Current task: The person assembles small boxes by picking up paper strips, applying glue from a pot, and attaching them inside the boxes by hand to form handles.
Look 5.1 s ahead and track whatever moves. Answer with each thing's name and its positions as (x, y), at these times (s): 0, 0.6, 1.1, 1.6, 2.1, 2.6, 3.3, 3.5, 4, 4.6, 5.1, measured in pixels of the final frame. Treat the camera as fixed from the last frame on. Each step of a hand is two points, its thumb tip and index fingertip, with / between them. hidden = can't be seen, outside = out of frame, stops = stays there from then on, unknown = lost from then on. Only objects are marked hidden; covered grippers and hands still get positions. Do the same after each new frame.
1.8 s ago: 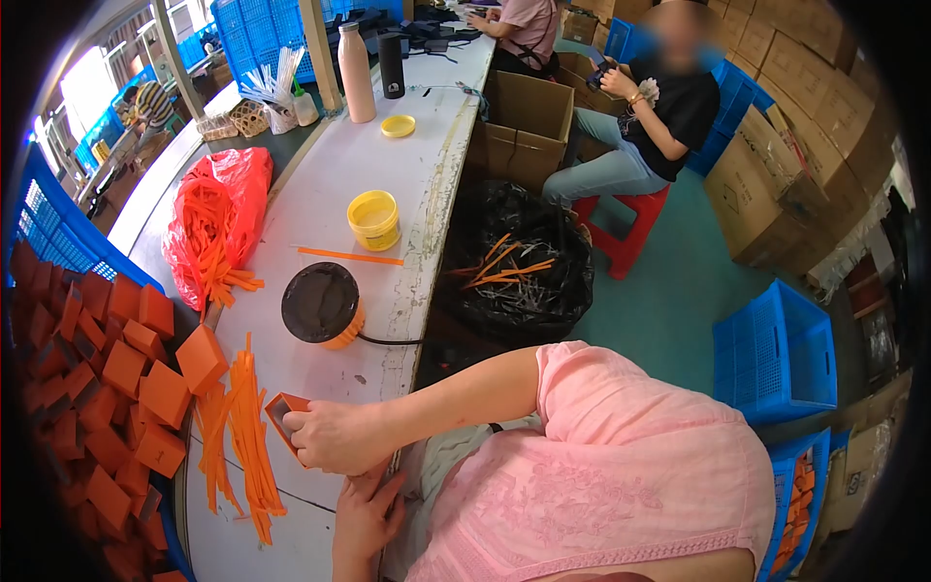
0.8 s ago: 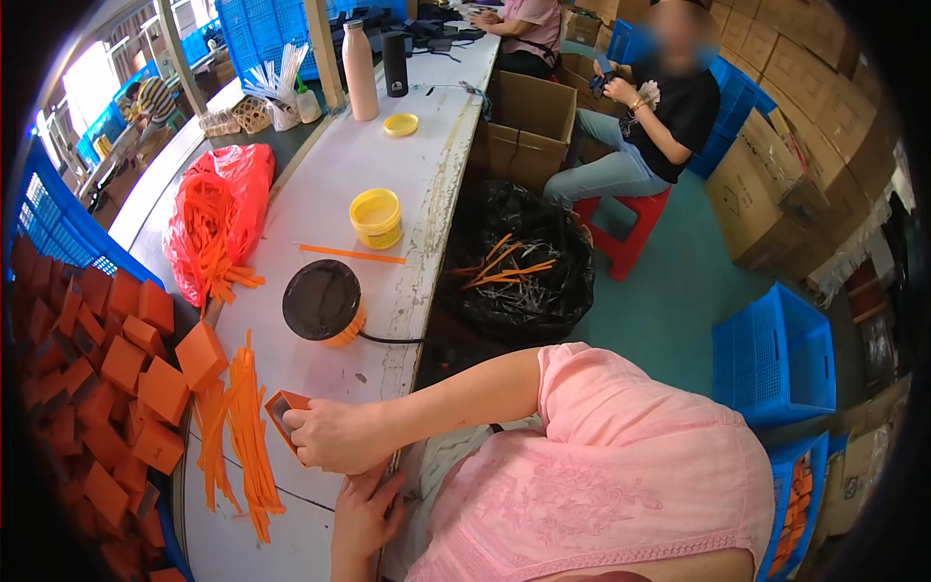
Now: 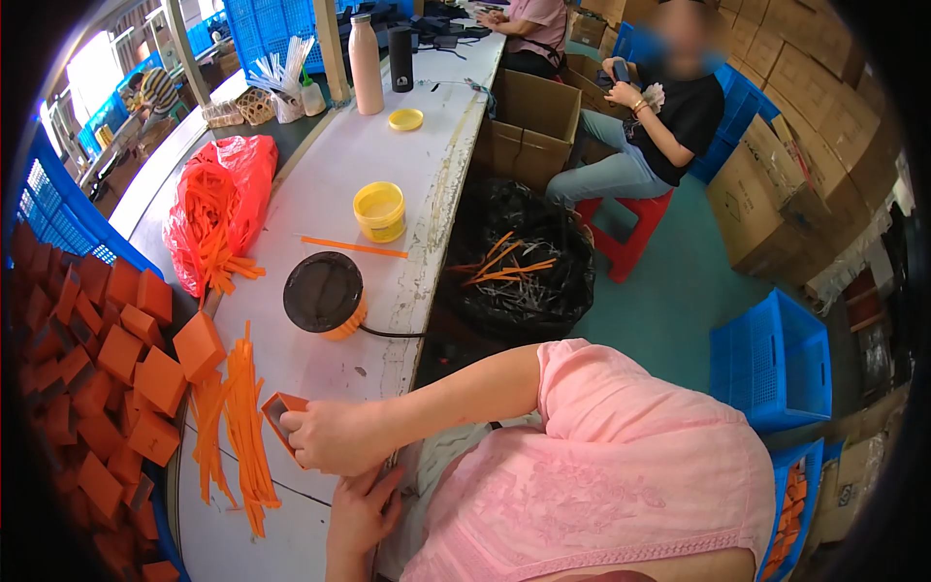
small orange jewelry box: (285, 419) (283, 439) (282, 439) (281, 440) (279, 442) (279, 442) (278, 446) (279, 447) (287, 505) (284, 560) (284, 559)
right hand: (328, 463)/(320, 454) (333, 482)/(321, 478) (327, 484)/(323, 478) (326, 486)/(321, 479) (326, 488)/(321, 481) (325, 489)/(321, 480) (326, 490)/(315, 484) (323, 494)/(317, 487) (321, 530)/(309, 523) outside/(312, 574) outside/(317, 576)

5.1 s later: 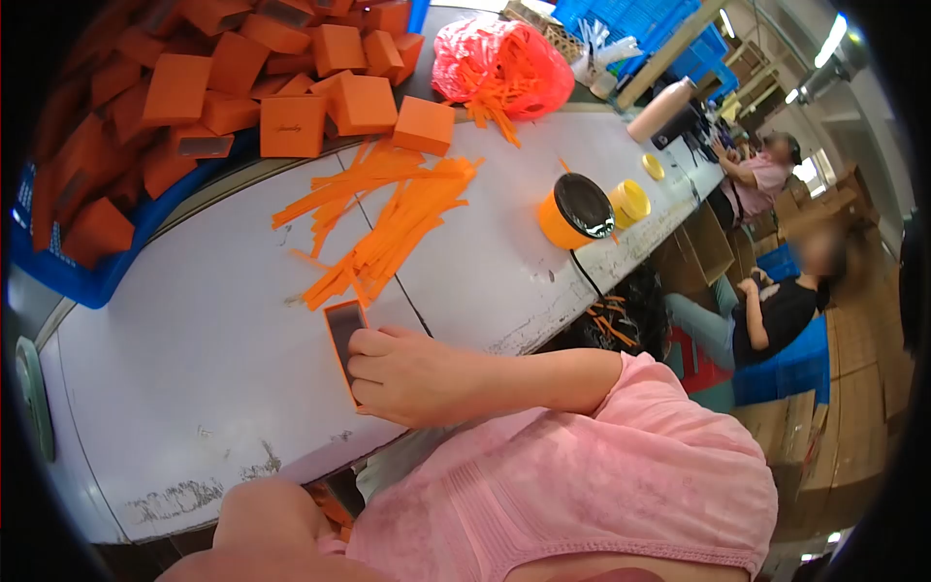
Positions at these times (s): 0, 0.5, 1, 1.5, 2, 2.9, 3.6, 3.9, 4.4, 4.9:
small orange jewelry box: (351, 351) (351, 354) (377, 327) (399, 315) (404, 312) (448, 287) (465, 290) (472, 292) stops
right hand: (366, 411)/(373, 398) (362, 410)/(371, 396) (384, 395)/(396, 375) (398, 370)/(402, 355) (402, 373)/(409, 358) (435, 348)/(448, 329) (448, 363)/(438, 341) (440, 363)/(444, 349) stops

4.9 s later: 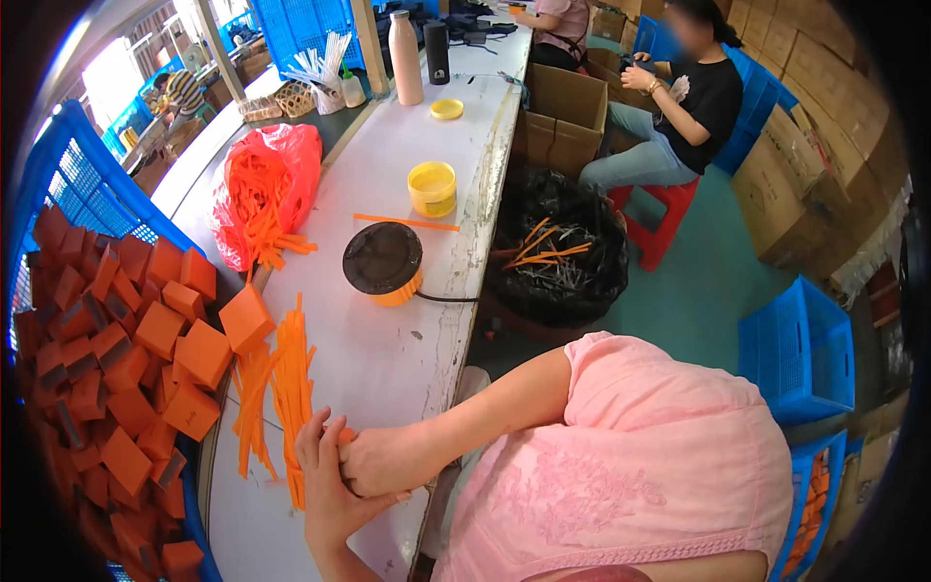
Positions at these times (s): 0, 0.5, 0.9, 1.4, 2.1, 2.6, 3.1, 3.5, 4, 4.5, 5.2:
small orange jewelry box: (346, 438) (346, 438) (343, 491) (344, 556) (362, 543) (389, 542) (407, 506) (403, 504) (387, 499) (397, 475) (402, 475)
orange handle strip: hidden hidden hidden hidden (237, 454) (369, 457) (465, 291) (460, 297) (462, 326) (430, 459) (434, 460)
left hand: (405, 497)/(339, 421) (405, 496)/(338, 419) (405, 488)/(332, 414) (392, 549)/(287, 544) (393, 539)/(316, 534) outside/(353, 495) (442, 546)/(375, 468) (435, 538)/(371, 467) (435, 516)/(342, 472) (441, 477)/(349, 448) (421, 479)/(361, 454)
right hand: (382, 494)/(369, 486) (386, 490)/(375, 484) (393, 483)/(372, 481) (381, 519)/(353, 512) (242, 467)/(241, 459) (344, 461)/(350, 458) (432, 258)/(444, 264) (415, 259)/(433, 265) (428, 297)/(446, 300) (430, 472)/(437, 463) (420, 474)/(430, 463)

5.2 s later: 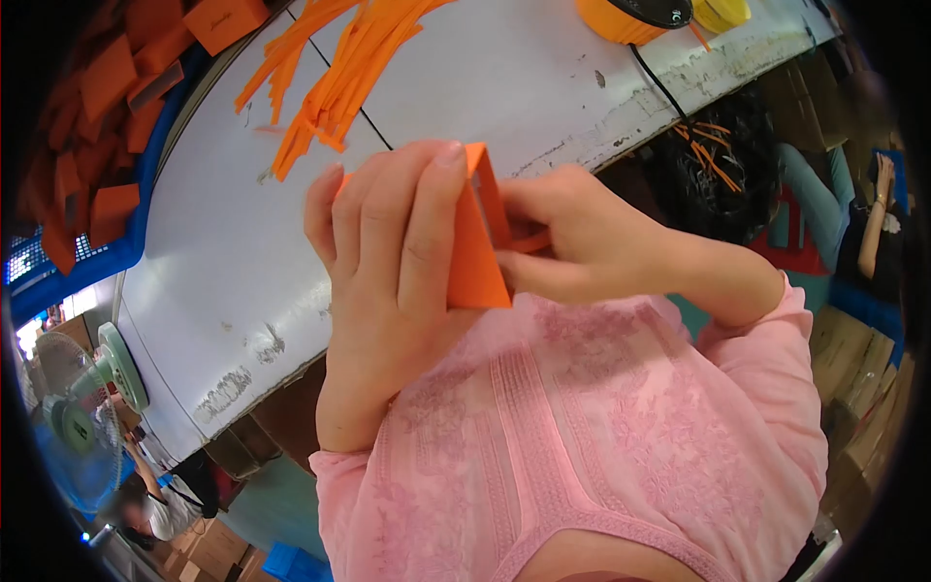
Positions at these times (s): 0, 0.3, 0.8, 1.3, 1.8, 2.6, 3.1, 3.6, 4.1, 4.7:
small orange jewelry box: (474, 228) (415, 218) (499, 175) (595, 156) (586, 158) (569, 162) (570, 175) (509, 159) (512, 158) (623, 137)
orange handle strip: (534, 243) (562, 190) (642, 127) (678, 122) (664, 125) (617, 182) (623, 188) (604, 118) (579, 101) (684, 122)
left hand: (480, 249)/(453, 148) (461, 267)/(367, 130) (527, 234)/(467, 77) (595, 223)/(594, 60) unknown
right hand: (499, 246)/(521, 241) (599, 173)/(618, 189) (717, 62)/(704, 58) (699, 28)/(702, 49) (682, 20)/(703, 53) (607, 133)/(610, 145) (596, 136)/(601, 146) (651, 104)/(649, 89) (564, 194)/(575, 180) (718, 53)/(714, 70)

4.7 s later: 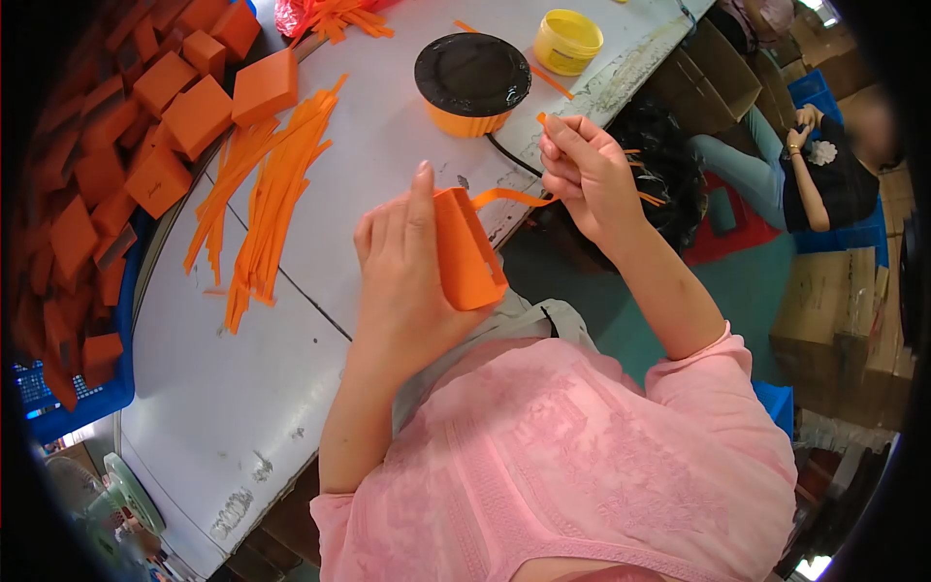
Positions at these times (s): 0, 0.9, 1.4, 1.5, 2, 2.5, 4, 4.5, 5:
small orange jewelry box: (465, 252) (452, 240) (428, 254) (428, 257) (431, 264) (383, 289) (276, 435) (262, 498) (285, 464)
orange handle strip: (535, 201) (518, 186) (469, 200) (463, 202) (465, 209) (454, 252) (271, 439) (231, 464) (247, 415)
orange handle strip: hidden hidden hidden hidden hidden hidden hidden (226, 314) (322, 311)
left hand: (485, 282)/(422, 162) (475, 282)/(413, 152) (463, 277)/(373, 166) (464, 279)/(372, 170) (457, 285)/(385, 175) (426, 322)/(310, 201) (308, 439)/(213, 406) (283, 556)/(233, 409) (250, 505)/(276, 350)
right hand: (551, 117)/(554, 135) (524, 114)/(537, 133) (478, 277)/(500, 270) (476, 281)/(495, 273) (473, 281)/(497, 270) (471, 275)/(460, 241) (248, 310)/(256, 295) (237, 329)/(244, 327) (369, 355)/(360, 349)

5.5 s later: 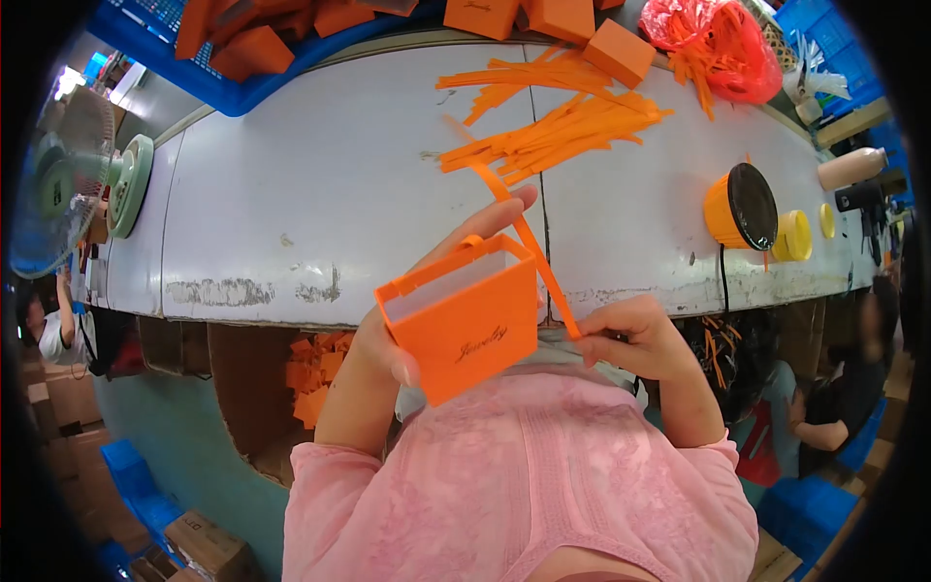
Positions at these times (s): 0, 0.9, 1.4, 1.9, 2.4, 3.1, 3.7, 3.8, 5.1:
small orange jewelry box: (463, 320) (541, 366) (556, 343) (573, 326) (572, 313) (623, 288) (630, 300) (619, 293) (701, 301)
orange handle strip: (470, 242) (555, 330) (564, 309) (581, 292) (574, 276) (621, 283) (635, 297) (621, 286) (701, 284)
orange handle strip: (532, 244) (612, 282) (738, 324) (737, 309) (736, 315) (651, 329) (628, 305) (625, 301) (734, 315)
left hand: (389, 376)/(514, 208) (522, 437)/(595, 297) (521, 429)/(592, 279) (562, 414)/(591, 259) (572, 402)/(579, 237) (607, 305)/(665, 214) (611, 289)/(672, 248) (590, 286)/(665, 234) (675, 331)/(737, 237)
right hand: (581, 350)/(573, 337) (623, 236)/(609, 239) (768, 277)/(759, 285) (768, 252)/(760, 264) (764, 268)/(765, 290) (628, 326)/(636, 332) (612, 307)/(616, 318) (614, 305)/(619, 322) (767, 250)/(759, 266)

